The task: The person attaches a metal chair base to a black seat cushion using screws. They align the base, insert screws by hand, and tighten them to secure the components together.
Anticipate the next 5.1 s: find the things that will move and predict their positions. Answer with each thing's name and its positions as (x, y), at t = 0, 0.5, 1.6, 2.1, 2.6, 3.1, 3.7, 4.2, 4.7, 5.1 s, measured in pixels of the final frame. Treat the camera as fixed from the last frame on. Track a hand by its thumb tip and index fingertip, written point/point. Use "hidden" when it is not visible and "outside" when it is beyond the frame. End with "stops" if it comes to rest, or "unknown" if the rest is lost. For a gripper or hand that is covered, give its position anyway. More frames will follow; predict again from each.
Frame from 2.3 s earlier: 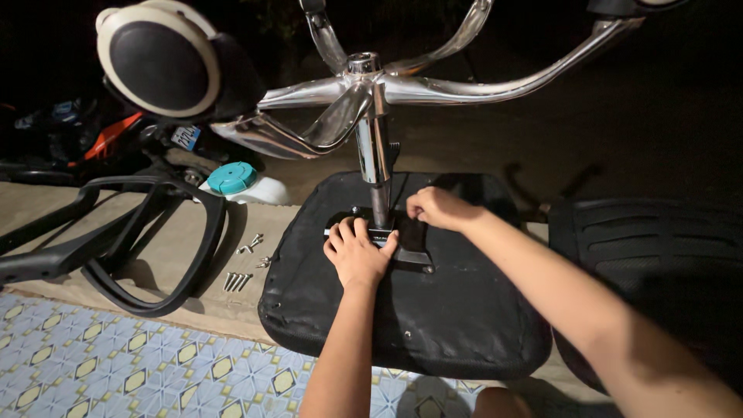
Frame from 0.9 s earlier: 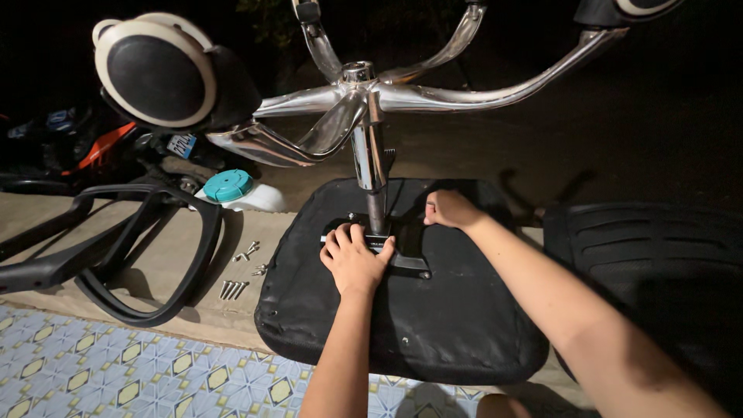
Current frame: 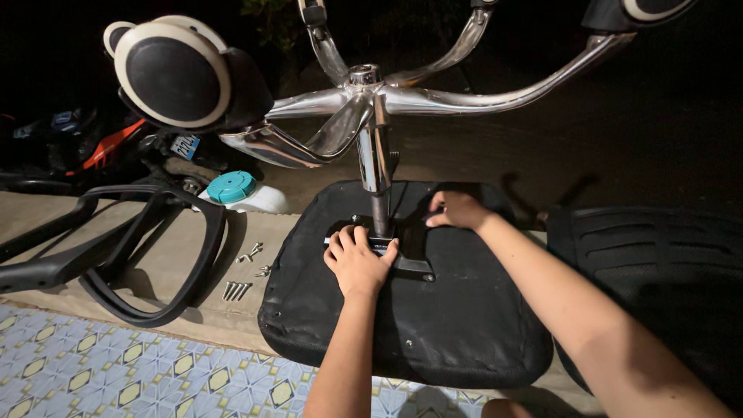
small metal hex key: (441, 208) (429, 213) (432, 207) (394, 233) hidden hidden (288, 255) stops
short silver screw: hidden hidden (433, 219) (388, 234) hidden hidden hidden hidden hidden hidden
left hand: (394, 242)/(361, 231) (394, 242)/(361, 231) (395, 240)/(362, 230) (400, 241)/(388, 233) (370, 236)/(369, 229) (246, 256)/(244, 256) (247, 263)/(249, 262) (261, 261)/(260, 260) stops
right hand: (430, 225)/(433, 210) (431, 221)/(433, 222) (428, 203)/(430, 204) (393, 228)/(399, 236) (427, 218)/(422, 230) (418, 204)/(422, 210) (280, 265)/(285, 254) (279, 257)/(285, 249) stops

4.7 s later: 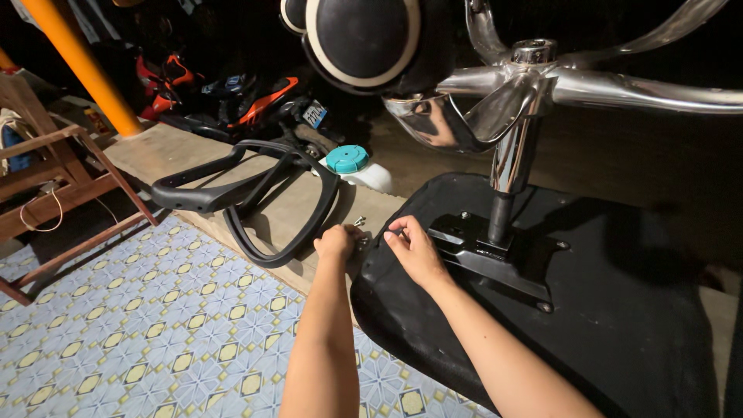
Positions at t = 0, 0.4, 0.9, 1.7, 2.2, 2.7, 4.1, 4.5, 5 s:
small metal hex key: (398, 233) (398, 233) (402, 232) (414, 236) (421, 239) (424, 248) (430, 252) (452, 216) (438, 227)
left hand: (360, 235)/(358, 235) (356, 234)/(362, 236) (375, 212)/(378, 204) (411, 241)/(417, 232) (413, 232)/(419, 229) (432, 212)/(436, 207) (411, 211)/(417, 210) (409, 210)/(415, 206) (416, 218)/(413, 202)
right hand: (387, 237)/(393, 230) (387, 235)/(393, 228) (398, 233)/(404, 231) (419, 251)/(418, 237) (422, 252)/(418, 245) (424, 254)/(416, 246) (436, 240)/(431, 245) (459, 219)/(454, 218) (437, 228)/(438, 223)

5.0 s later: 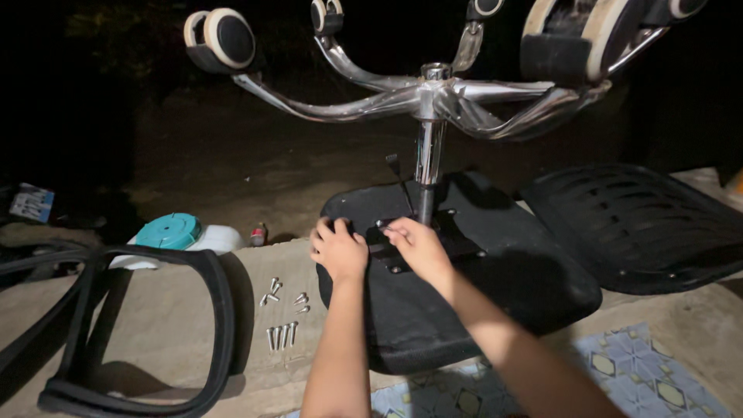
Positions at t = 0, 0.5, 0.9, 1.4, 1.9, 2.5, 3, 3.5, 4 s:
small metal hex key: (391, 233) (405, 250) (400, 241) hidden hidden (377, 227) (372, 229) (376, 225) hidden
left hand: (357, 238)/(347, 225) (357, 240)/(344, 226) (358, 241)/(344, 227) (349, 246)/(355, 229) (356, 231)/(350, 231) (361, 243)/(375, 227) (358, 244)/(372, 230) (360, 241)/(372, 231) (356, 234)/(355, 217)
right hand: (392, 234)/(388, 231) (406, 252)/(402, 247) (402, 245)/(401, 241) (377, 207)/(375, 207) (383, 220)/(385, 224) (385, 226)/(385, 224) (379, 226)/(379, 226) (376, 231)/(382, 217) (363, 219)/(356, 218)

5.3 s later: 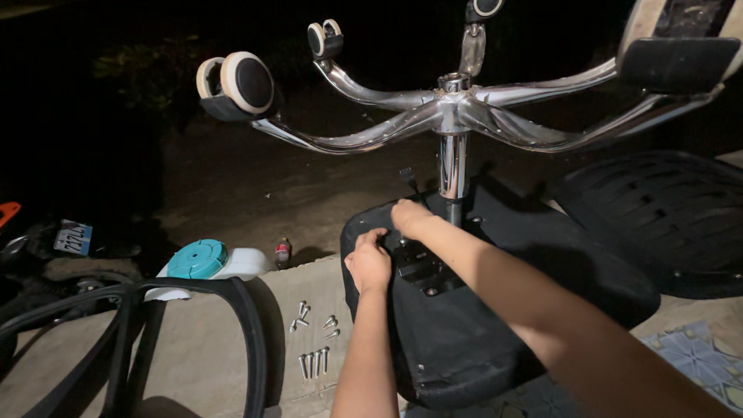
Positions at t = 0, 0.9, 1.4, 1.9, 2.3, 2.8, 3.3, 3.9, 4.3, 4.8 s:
small metal hex key: hidden hidden hidden hidden (379, 235) hidden hidden hidden hidden (400, 231)
left hand: (379, 247)/(384, 232) (375, 246)/(378, 246) (380, 249)/(386, 237) (374, 245)/(363, 223) (375, 242)/(366, 227) (375, 242)/(369, 227) (375, 241)/(372, 230) (376, 239)/(377, 234) (376, 238)/(377, 233) (388, 238)/(390, 232)
right hand: (404, 229)/(400, 223) (403, 240)/(403, 241) (410, 223)/(409, 216) (385, 225)/(378, 218) (394, 249)/(395, 243) (413, 228)/(410, 222) (400, 218)/(396, 218) (410, 214)/(408, 215) (412, 218)/(410, 216) (408, 227)/(407, 225)

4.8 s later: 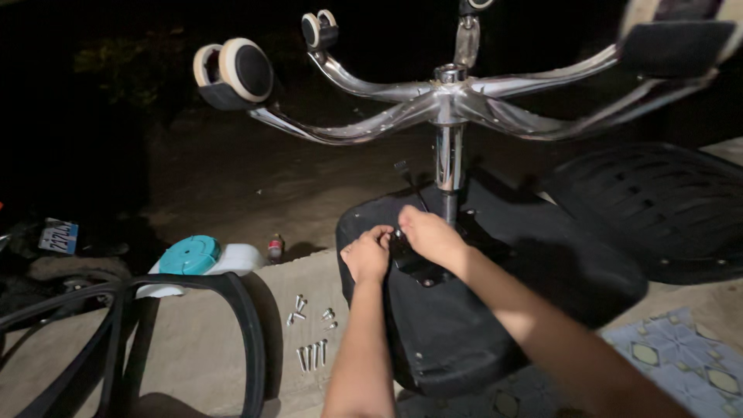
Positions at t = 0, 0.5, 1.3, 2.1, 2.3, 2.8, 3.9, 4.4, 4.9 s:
left hand: (387, 234)/(389, 229) (396, 240)/(403, 241) (386, 245)/(404, 236) (411, 241)/(411, 234) (404, 244)/(408, 237) (405, 242)/(408, 235) (413, 241)/(404, 234) (411, 245)/(401, 239) (403, 245)/(406, 237)
right hand: (407, 223)/(406, 221) (479, 222)/(475, 224) stops

